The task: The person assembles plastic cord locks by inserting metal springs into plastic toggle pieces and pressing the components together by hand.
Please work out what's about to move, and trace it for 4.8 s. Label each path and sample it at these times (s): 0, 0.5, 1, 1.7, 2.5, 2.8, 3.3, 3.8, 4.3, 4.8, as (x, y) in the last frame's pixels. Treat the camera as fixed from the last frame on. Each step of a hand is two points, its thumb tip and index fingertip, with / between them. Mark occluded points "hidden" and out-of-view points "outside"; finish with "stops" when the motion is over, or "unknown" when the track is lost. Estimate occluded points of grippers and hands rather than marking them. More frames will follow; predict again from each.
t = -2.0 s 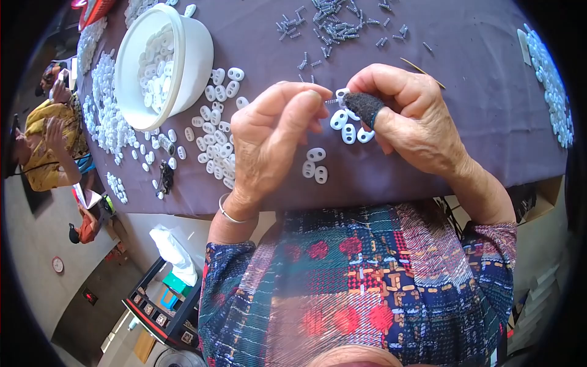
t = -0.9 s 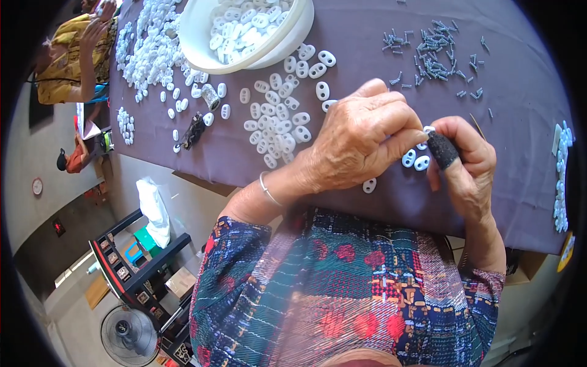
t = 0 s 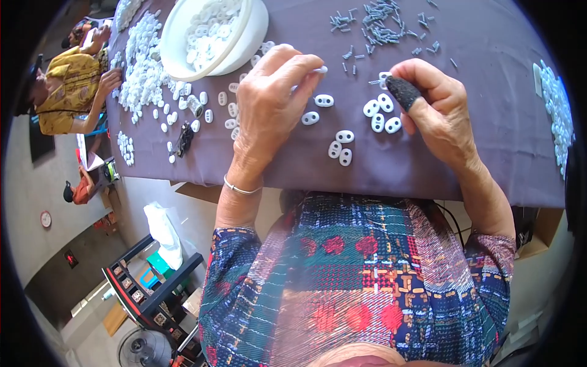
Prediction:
white plastic cord lock plunger: (385, 80) (383, 80) (382, 82) (380, 85) (374, 88) (374, 92) (383, 82) (382, 89) (385, 92) (385, 86)
white oval two-hole cord lock shell: (319, 70) (324, 85) (321, 90) hidden hidden hidden hidden hidden hidden hidden
left hand: (316, 75)/(314, 67) (300, 90)/(294, 76) (321, 93)/(320, 81) (344, 91)/(339, 78) (361, 90)/(358, 87) (363, 95)/(362, 93) (366, 80)/(369, 80) (374, 95)/(368, 91) (378, 102)/(372, 100) (367, 91)/(368, 87)
right hand: (399, 88)/(388, 82) (407, 91)/(389, 78) (410, 94)/(388, 77) (403, 98)/(383, 85) (395, 109)/(383, 96) (397, 104)/(383, 93) (403, 95)/(389, 85) (405, 102)/(392, 93) (407, 103)/(394, 98) (410, 100)/(390, 93)

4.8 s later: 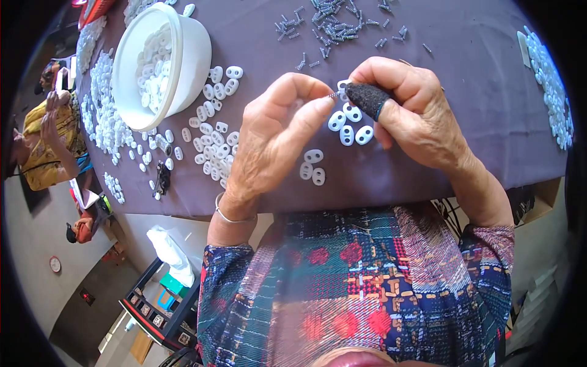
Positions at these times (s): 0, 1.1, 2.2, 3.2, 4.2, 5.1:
white plastic cord lock plunger: (344, 89) (347, 87) (342, 97) (342, 90) (337, 83) (323, 91)
left hand: (323, 100)/(326, 93) (321, 94)/(327, 97) (332, 101)/(328, 103) (329, 99)/(325, 93) (325, 99)/(321, 93) (292, 89)/(298, 88)
right hand: (375, 99)/(351, 95) (370, 95)/(353, 88) (371, 105)/(350, 96) (376, 103)/(350, 94) (374, 107)/(345, 90) (347, 109)/(336, 91)

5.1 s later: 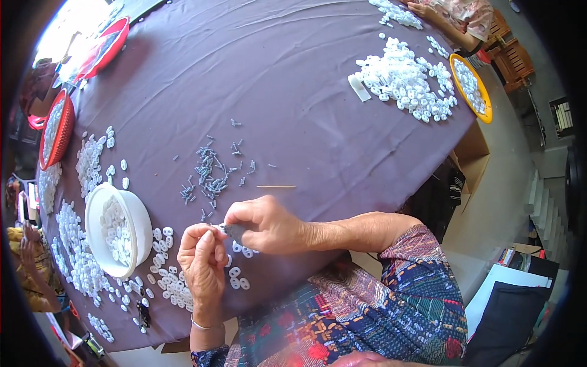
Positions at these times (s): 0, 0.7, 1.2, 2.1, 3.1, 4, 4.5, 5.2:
white plastic cord lock plunger: (223, 228) (236, 220) (236, 231) (238, 241) (234, 237) (232, 232) (226, 243) (232, 223)
small metal coil spring: hidden (230, 229) (231, 243) (239, 246) hidden hidden hidden (228, 227)
left hand: (205, 233)/(208, 231) (230, 232)/(231, 229) (235, 246)/(232, 240) (239, 250)/(236, 249) (232, 247)/(228, 245) (231, 241)/(227, 241) (224, 249)/(222, 251) (234, 244)/(225, 232)
right hand: (242, 232)/(231, 224) (252, 223)/(244, 222) (254, 229)/(244, 227) (259, 239)/(248, 233) (259, 234)/(243, 232) (253, 229)/(239, 227) (252, 243)/(233, 238) (243, 224)/(236, 226)

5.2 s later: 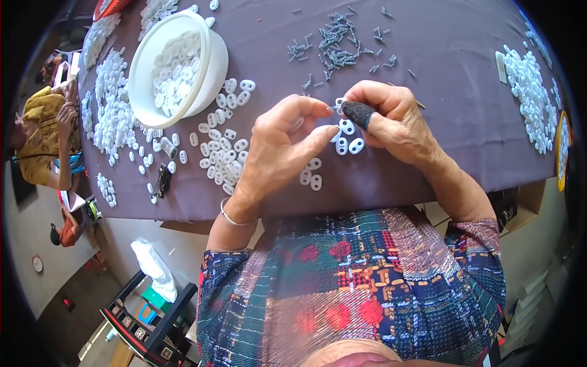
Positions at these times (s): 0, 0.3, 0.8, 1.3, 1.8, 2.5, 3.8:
white plastic cord lock plunger: (340, 105) (339, 108) (340, 97) (328, 92) (328, 99) (329, 99) (334, 83)
small metal coil spring: (332, 107) (334, 112) hidden hidden hidden (320, 105) (324, 86)
left hand: (328, 130)/(324, 113) (329, 123)/(324, 116) (329, 109)/(325, 104) (320, 104)/(318, 102) (321, 108)/(313, 108) (306, 101)/(316, 111) (302, 122)/(304, 92)
right hand: (355, 112)/(343, 110) (351, 113)/(344, 112) (353, 104)/(343, 101) (348, 102)/(335, 93) (346, 109)/(333, 99) (349, 107)/(336, 100) (349, 87)/(335, 82)

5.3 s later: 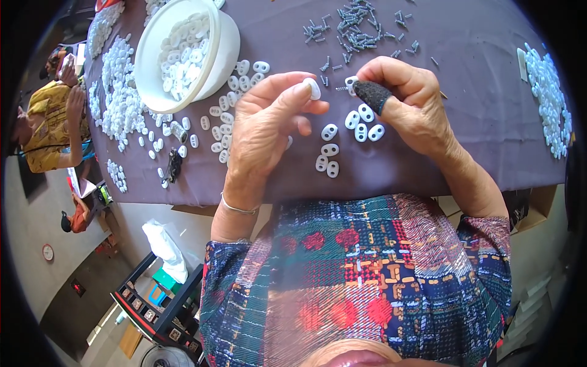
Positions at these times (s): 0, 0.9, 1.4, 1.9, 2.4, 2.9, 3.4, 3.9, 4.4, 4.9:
white plastic cord lock plunger: (352, 84) (343, 97) (342, 100) (343, 99) (342, 100) (342, 98) (345, 93) (350, 99) (351, 107) (350, 108)
white oval two-hole cord lock shell: (312, 89) (330, 100) (333, 104) (334, 105) (334, 105) (334, 102) (336, 98) (345, 106) (349, 114) (348, 114)
left hand: (302, 86)/(310, 80) (328, 101)/(325, 91) (330, 103)/(327, 95) (330, 106)/(326, 96) (331, 107)/(327, 97) (332, 104)/(328, 96) (328, 96)/(327, 90) (338, 105)/(337, 100) (340, 110)/(341, 107) (341, 112)/(342, 108)
right hand: (364, 93)/(355, 86) (367, 107)/(355, 98) (370, 109)/(354, 99) (372, 115)/(356, 101) (375, 117)/(356, 103) (364, 108)/(353, 99) (357, 124)/(359, 94) (355, 126)/(356, 91) (361, 130)/(359, 106) (363, 134)/(357, 104)

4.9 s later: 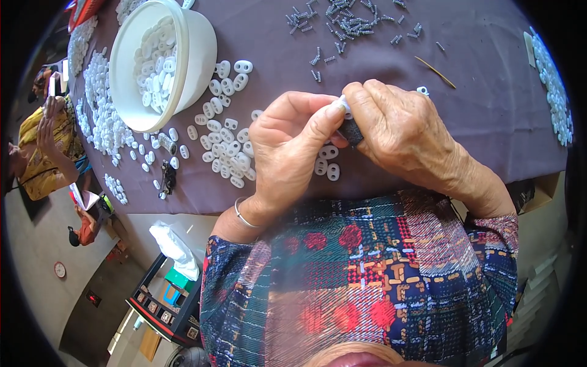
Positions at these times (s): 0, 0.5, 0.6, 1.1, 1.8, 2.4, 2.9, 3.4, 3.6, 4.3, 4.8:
white plastic cord lock plunger: (345, 101) (345, 103) (344, 103) (343, 102) (344, 97) (344, 96) (342, 94) (347, 87) (345, 89) (358, 65) (347, 57)
small metal coil spring: hidden hidden hidden hidden hidden hidden hidden hidden hidden (350, 74) (338, 67)
white oval two-hole cord lock shell: (343, 108) (343, 110) (343, 110) (341, 108) (342, 103) (342, 102) (336, 102) (343, 96) (343, 99) (313, 87) hidden
left hand: (334, 108)/(335, 102) (334, 110)/(333, 103) (334, 110)/(333, 103) (334, 110)/(332, 101) (334, 105)/(331, 96) (333, 102)/(332, 96) (325, 101)/(327, 95) (329, 93)/(333, 85) (333, 95)/(335, 90) (317, 95)/(308, 83) (354, 107)/(347, 92)
right hand: (361, 126)/(352, 95) (362, 130)/(349, 93) (361, 130)/(348, 93) (357, 127)/(346, 89) (359, 125)/(346, 84) (361, 122)/(344, 84) (366, 114)/(347, 80) (379, 97)/(359, 85) (373, 92)/(359, 88) (382, 70)/(364, 64) (376, 62)/(355, 54)

